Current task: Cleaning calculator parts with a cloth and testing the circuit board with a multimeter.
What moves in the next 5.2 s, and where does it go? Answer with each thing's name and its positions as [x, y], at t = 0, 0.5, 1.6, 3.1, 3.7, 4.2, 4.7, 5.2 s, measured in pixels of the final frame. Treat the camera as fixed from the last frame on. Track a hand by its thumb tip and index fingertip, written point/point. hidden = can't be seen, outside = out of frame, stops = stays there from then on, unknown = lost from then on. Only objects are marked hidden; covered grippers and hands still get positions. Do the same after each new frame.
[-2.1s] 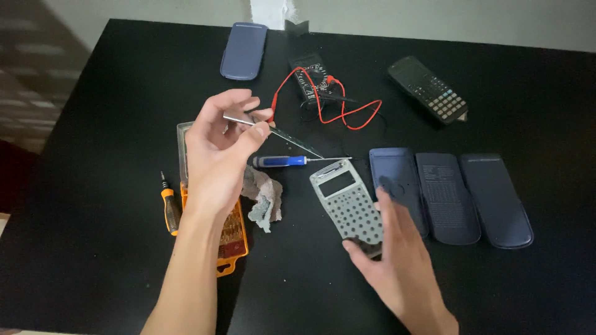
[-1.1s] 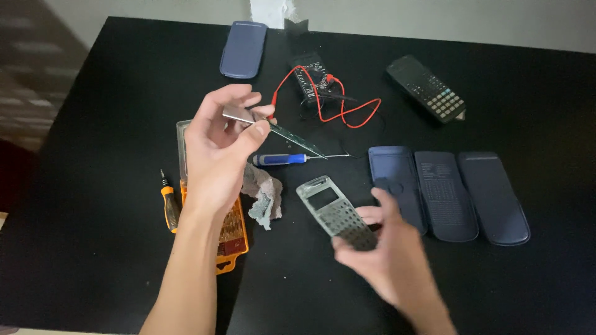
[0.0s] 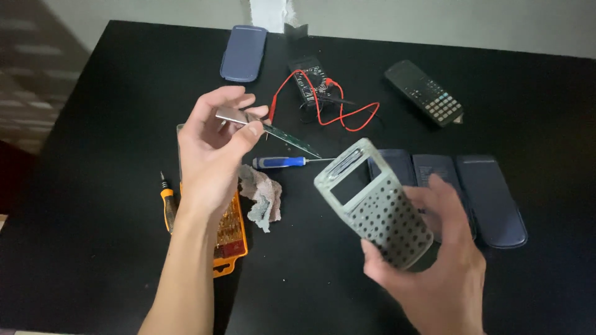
grey calculator front shell: [374, 205] [382, 221] [370, 211] [339, 231] [339, 229] [339, 240] stops
green circuit board with display: [271, 132] [270, 132] [272, 133] [272, 133] [272, 133] [271, 133] [292, 166] [337, 236]
small AAA battery: [346, 163] [337, 189] [339, 179] [324, 194] [324, 194] [322, 195] [336, 192] [336, 192]
left hand: [262, 124]/[247, 93] [261, 125]/[246, 92] [260, 127]/[246, 96] [264, 126]/[250, 95] [264, 126]/[249, 94] [265, 126]/[249, 94] [286, 171]/[286, 116] [322, 247]/[355, 189]
right hand: [369, 251]/[433, 178] [369, 256]/[425, 207] [372, 251]/[451, 197] [325, 261]/[357, 219] [322, 266]/[327, 228] [329, 202]/[324, 189] [362, 194]/[357, 174] [321, 277]/[379, 203]

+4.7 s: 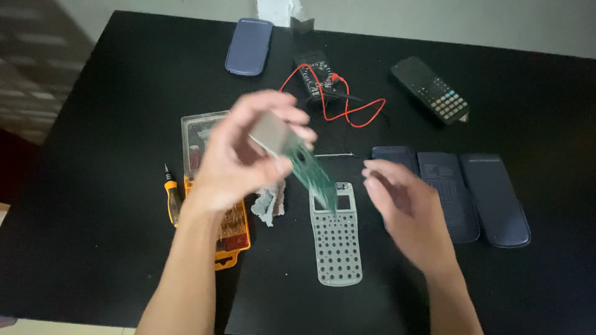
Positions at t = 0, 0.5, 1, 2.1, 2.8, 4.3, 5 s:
green circuit board with display: [298, 160] [341, 232] [340, 248] [335, 237] [334, 226] [331, 232] [330, 232]
small AAA battery: [341, 186] [341, 186] [341, 186] [334, 188] [332, 180] hidden [322, 185]
left hand: [293, 165]/[294, 109] [326, 242]/[361, 184] [323, 224]/[343, 185] [317, 196]/[330, 175] [320, 180]/[302, 194] [300, 188]/[305, 194] [302, 188]/[305, 194]
right hand: [366, 190]/[361, 170] [324, 273]/[383, 200] [317, 269]/[365, 227] [310, 246]/[374, 213] [311, 234]/[367, 199] [312, 188]/[314, 171] [314, 184]/[325, 166]

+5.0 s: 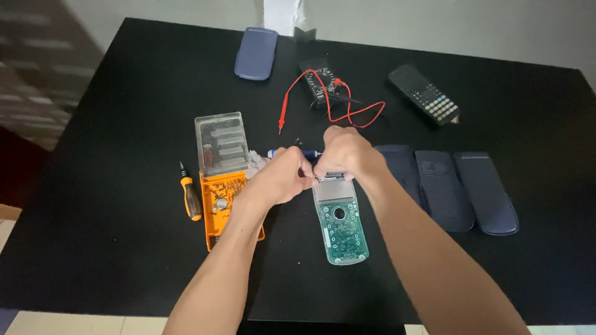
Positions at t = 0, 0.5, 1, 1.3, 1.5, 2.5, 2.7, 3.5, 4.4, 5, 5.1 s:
small AAA battery: [333, 176] [339, 180] [344, 185] [348, 188] [350, 180] [352, 139] [362, 135] hidden hidden hidden hidden
crumpled pinkish-grey cloth: [256, 164] [256, 164] [256, 164] [256, 164] [256, 164] [313, 143] [338, 132] [332, 152] [350, 155] [353, 161] [360, 163]
left hand: [313, 181]/[314, 187] [314, 183]/[310, 181] [316, 183]/[315, 186] [315, 180]/[317, 186] [315, 180]/[317, 187] [322, 139]/[324, 143] [357, 148]/[352, 113] [336, 137]/[347, 131] [331, 168]/[358, 133] [343, 160]/[360, 152] [337, 175]/[366, 143]
right hand: [324, 177]/[332, 162] [315, 177]/[329, 152] [340, 177]/[333, 178] [355, 194]/[344, 183] [347, 193]/[349, 187] [343, 147]/[340, 152] [347, 148]/[350, 155] [352, 154]/[336, 150] [358, 141]/[362, 154] [355, 170]/[372, 168] [353, 178]/[380, 169]

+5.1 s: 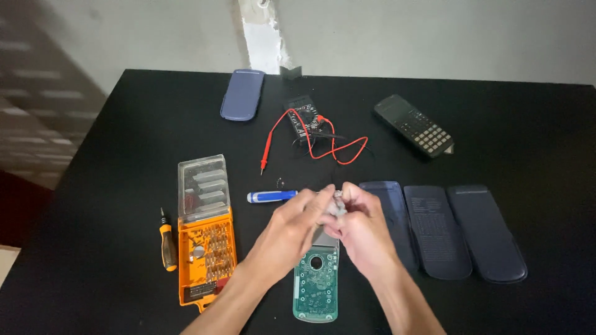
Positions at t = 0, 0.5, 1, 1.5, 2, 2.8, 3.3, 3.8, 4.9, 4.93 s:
grey calculator front shell: [316, 268] [316, 268] [316, 268] [316, 268] [316, 268] [316, 268] [271, 246] [264, 252] stops
green circuit board with display: [316, 271] [316, 271] [316, 271] [316, 271] [316, 271] [316, 271] [271, 248] [265, 256] stops
small AAA battery: hidden hidden hidden [331, 184] [330, 198] [350, 178] [356, 174] [357, 174] [380, 166] [381, 165]
crumpled pinkish-grey cloth: [333, 207] [310, 198] [326, 198] [313, 196] [302, 202] [130, 228] stops
left hand: [308, 221]/[332, 188] [303, 185]/[320, 195] [312, 204]/[325, 184] [300, 181]/[316, 172] [289, 191]/[299, 173] [255, 251]/[251, 225] [294, 260]/[288, 231] [281, 208]/[287, 195] [255, 152]/[255, 141] [265, 150]/[265, 133]
right hand: [325, 223]/[352, 213] [326, 195]/[321, 209] [322, 201]/[329, 203] [327, 193]/[333, 179] [325, 198]/[317, 194] [351, 180]/[342, 175] [356, 178]/[352, 168] [357, 178]/[353, 168] [376, 169]/[374, 161] [377, 169]/[376, 160]

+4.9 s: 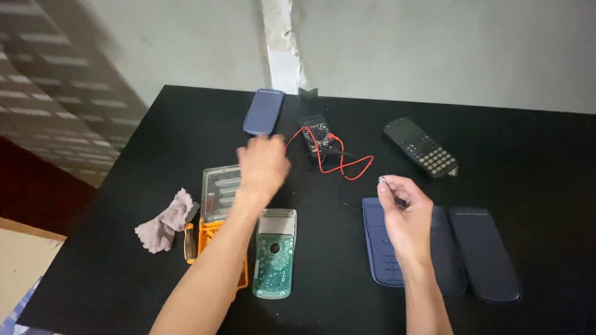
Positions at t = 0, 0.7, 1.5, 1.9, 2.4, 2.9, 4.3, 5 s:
small AAA battery: [385, 182] [363, 168] [354, 131] [399, 153] [440, 194] hidden [337, 200] [337, 200]
black digital multimeter: [317, 136] [317, 136] [317, 136] [318, 137] [332, 162] [332, 238] [331, 265] [331, 265]
red test probe with lead: [281, 163] [283, 155] [230, 95] [292, 142] [305, 156] [292, 231] [290, 219] [323, 246]
black test probe with lead: [337, 153] [337, 153] [338, 123] [384, 148] [429, 182] [417, 260] [306, 195] [341, 224]
left hand: [281, 163]/[282, 148] [278, 166]/[274, 156] [221, 91]/[207, 82] [296, 125]/[299, 107] [311, 148]/[328, 141] [321, 211]/[333, 209] [308, 203]/[308, 208] [342, 224]/[345, 231]
right hand: [380, 185]/[380, 178] [361, 169]/[364, 164] [348, 135]/[352, 129] [392, 159]/[398, 162] [435, 207]/[436, 204] [427, 288]/[428, 277] [366, 260]/[374, 256] [381, 288]/[381, 296]

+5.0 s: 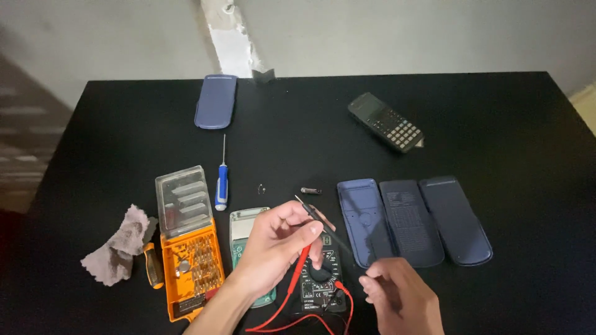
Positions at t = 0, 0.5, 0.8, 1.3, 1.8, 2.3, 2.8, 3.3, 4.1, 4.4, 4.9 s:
red test probe with lead: [304, 254] [308, 256] [311, 262] [323, 287] [317, 283] [312, 280] [270, 225] [248, 207] [278, 190] [283, 194] [286, 194]
black test probe with lead: [319, 220] [322, 223] [328, 229] [352, 259] [348, 253] [339, 245] [352, 182] [358, 195] [353, 195] stops
left hand: [321, 224]/[325, 231] [326, 230]/[331, 234] [333, 236]/[339, 238] [350, 262]/[351, 263] [344, 256]/[346, 255] [339, 251]/[344, 247] [283, 215]/[283, 194] [254, 192]/[264, 189] [280, 193]/[282, 191] [285, 196]/[286, 198] [286, 196]/[287, 197]
right hand: [367, 276]/[367, 284] [364, 272]/[366, 281] [365, 270]/[367, 275] [355, 270]/[353, 260] [360, 267]/[355, 256] [352, 254]/[350, 248] [362, 186]/[360, 186] [368, 192]/[372, 197] [360, 193]/[362, 199] stops

